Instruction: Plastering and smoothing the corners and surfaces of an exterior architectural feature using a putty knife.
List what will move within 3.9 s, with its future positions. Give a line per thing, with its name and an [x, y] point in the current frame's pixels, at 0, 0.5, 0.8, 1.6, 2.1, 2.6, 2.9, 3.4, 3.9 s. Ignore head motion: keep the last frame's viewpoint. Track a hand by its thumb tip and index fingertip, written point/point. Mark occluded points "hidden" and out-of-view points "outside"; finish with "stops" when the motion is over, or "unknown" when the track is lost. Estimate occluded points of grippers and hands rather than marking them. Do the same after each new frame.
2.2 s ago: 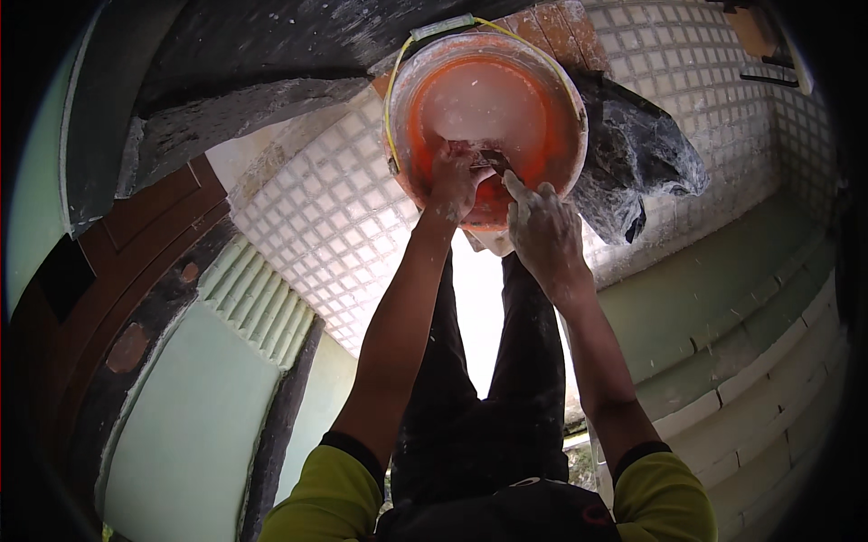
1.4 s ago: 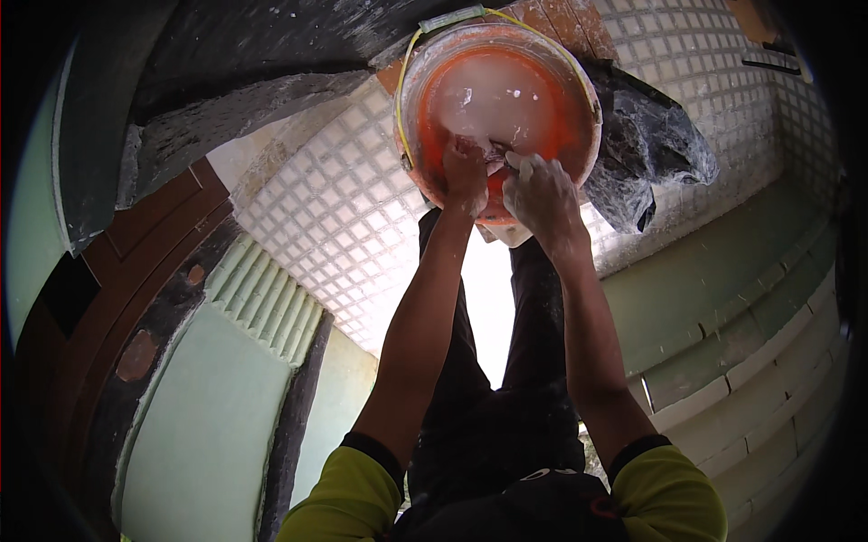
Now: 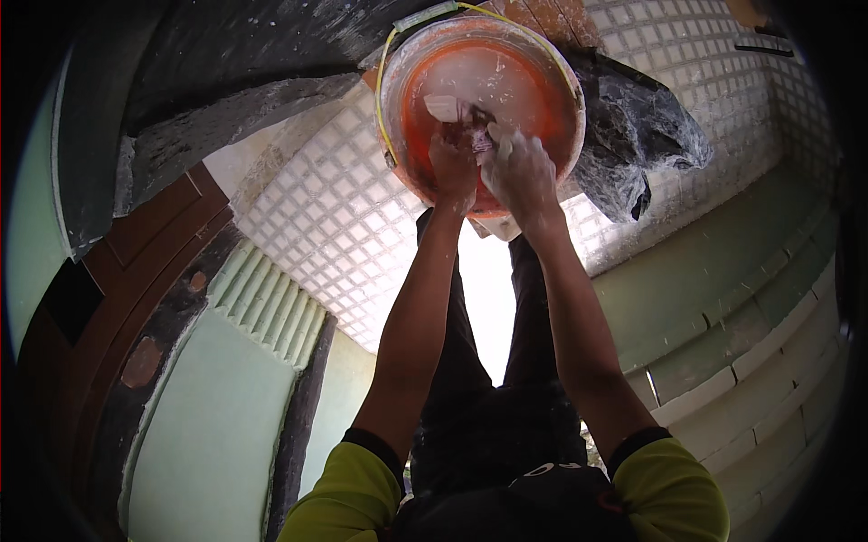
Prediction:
pink plastic scraper: [458, 119] [465, 115] [473, 122] [472, 116] [466, 111] [467, 112] [466, 110] [480, 107] [470, 117]
narrow metal putty knife: [486, 126] [485, 145] [480, 148] [480, 145] [490, 125] [477, 145] [476, 129] [469, 126] [462, 104]
left hand: [469, 132]/[463, 114] [468, 131]/[463, 116] [475, 141]/[471, 121] [471, 136]/[468, 117] [470, 128]/[471, 115] [467, 133]/[466, 113] [473, 137]/[466, 111] [486, 136]/[472, 115] [495, 138]/[471, 112]
right hand: [495, 150]/[496, 133] [490, 180]/[493, 151] [485, 188]/[487, 158] [487, 186]/[489, 156] [496, 161]/[497, 135] [490, 188]/[486, 152] [490, 165]/[485, 134] [480, 163]/[474, 136] [477, 136]/[465, 115]

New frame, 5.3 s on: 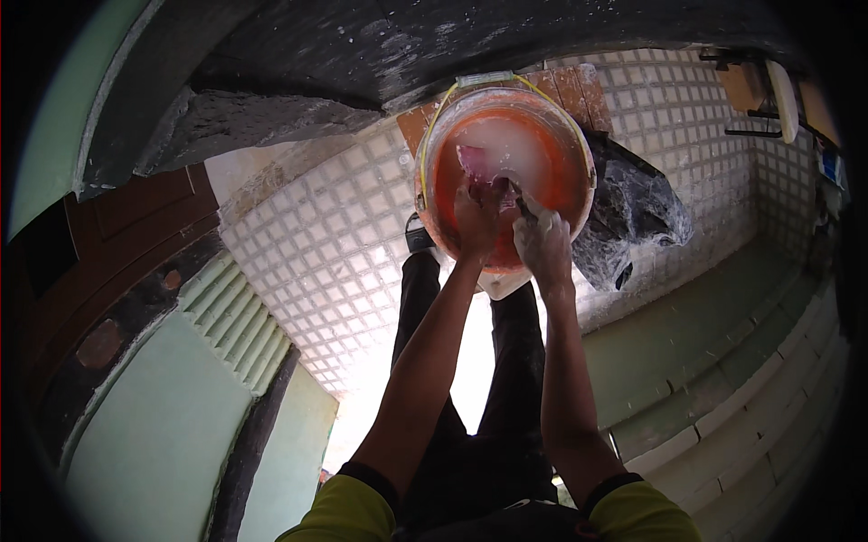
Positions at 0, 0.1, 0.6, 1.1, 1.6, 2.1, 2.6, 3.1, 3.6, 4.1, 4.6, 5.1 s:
pink plastic scraper: [486, 173] [474, 168] [476, 170] [485, 165] [486, 167] [469, 171] [471, 179] [499, 178] [496, 200] [498, 195] [489, 190] [490, 189]
narrow metal putty knife: [521, 198] [510, 195] [496, 215] [508, 190] [525, 219] [482, 192] [479, 165] [528, 175] [521, 210] [528, 200] [522, 193] [524, 191]
left hand: [487, 187]/[477, 173] [479, 186]/[473, 172] [474, 187]/[467, 170] [480, 186]/[480, 167] [481, 190]/[471, 168] [466, 186]/[463, 171] [486, 197]/[472, 176] [484, 189]/[480, 157] [486, 196]/[475, 167] [478, 177]/[465, 174] [494, 190]/[493, 180] [497, 193]/[491, 181]
right hand: [518, 221]/[525, 209] [512, 212]/[517, 197] [504, 247]/[505, 217] [516, 227]/[516, 198] [524, 248]/[531, 226] [486, 226]/[487, 198] [488, 191]/[493, 177] [529, 205]/[537, 184] [530, 235]/[533, 213] [533, 229]/[538, 204] [526, 224]/[528, 199] [523, 228]/[528, 202]

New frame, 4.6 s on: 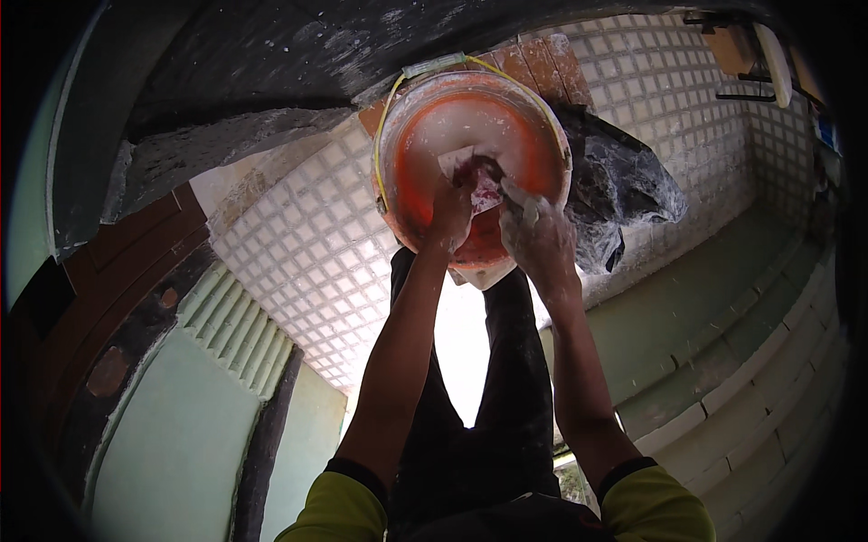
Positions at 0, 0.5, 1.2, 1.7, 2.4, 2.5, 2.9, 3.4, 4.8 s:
pink plastic scraper: [469, 178] [470, 177] [490, 194] [482, 196] [489, 194] [490, 191] [483, 192] [486, 185] hidden
narrow metal putty knife: [500, 182] [503, 179] [516, 177] [504, 219] [501, 211] [503, 222] [485, 215] [488, 184] [524, 212]
left hand: [474, 178]/[473, 166] [476, 181]/[470, 169] [494, 194]/[493, 176] [483, 199]/[475, 174] [486, 203]/[486, 186] [486, 201]/[485, 184] [476, 202]/[475, 191] [483, 196]/[478, 182] [464, 178]/[454, 161]
right hand: [507, 214]/[508, 187] [504, 218]/[508, 190] [530, 216]/[528, 185] [517, 250]/[515, 217] [514, 243]/[509, 212] [516, 253]/[511, 220] [497, 246]/[496, 212] [494, 220]/[497, 190] [532, 240]/[537, 215]

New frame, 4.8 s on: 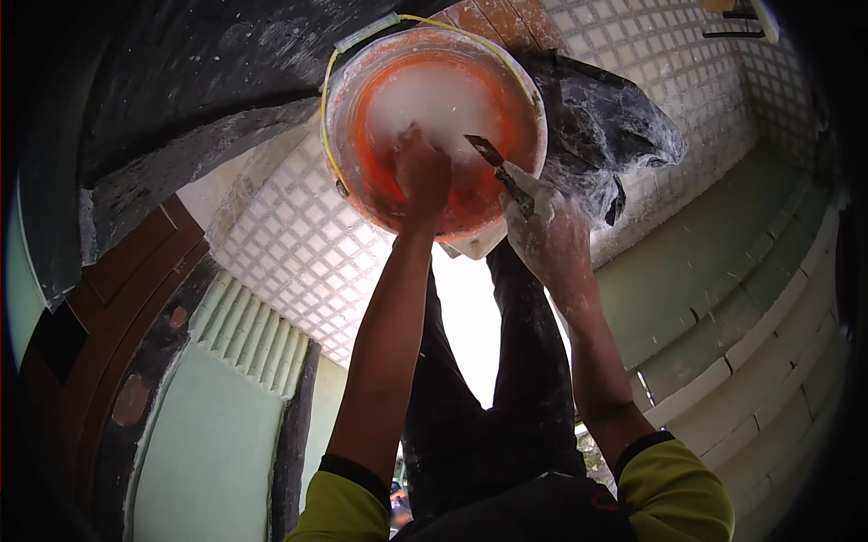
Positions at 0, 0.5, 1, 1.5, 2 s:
pink plastic scraper: hidden [448, 159] [437, 150] [424, 145] [429, 140]
narrow metal putty knife: [500, 169] [483, 166] [446, 167] [461, 165] [479, 127]
left hand: [440, 144]/[427, 128] [451, 162]/[446, 140] [444, 182]/[433, 139] [442, 168]/[424, 130] [443, 161]/[420, 127]
right hand: [514, 199]/[516, 171] [492, 195]/[495, 168] [458, 203]/[458, 170] [469, 203]/[470, 171] [477, 147]/[487, 128]

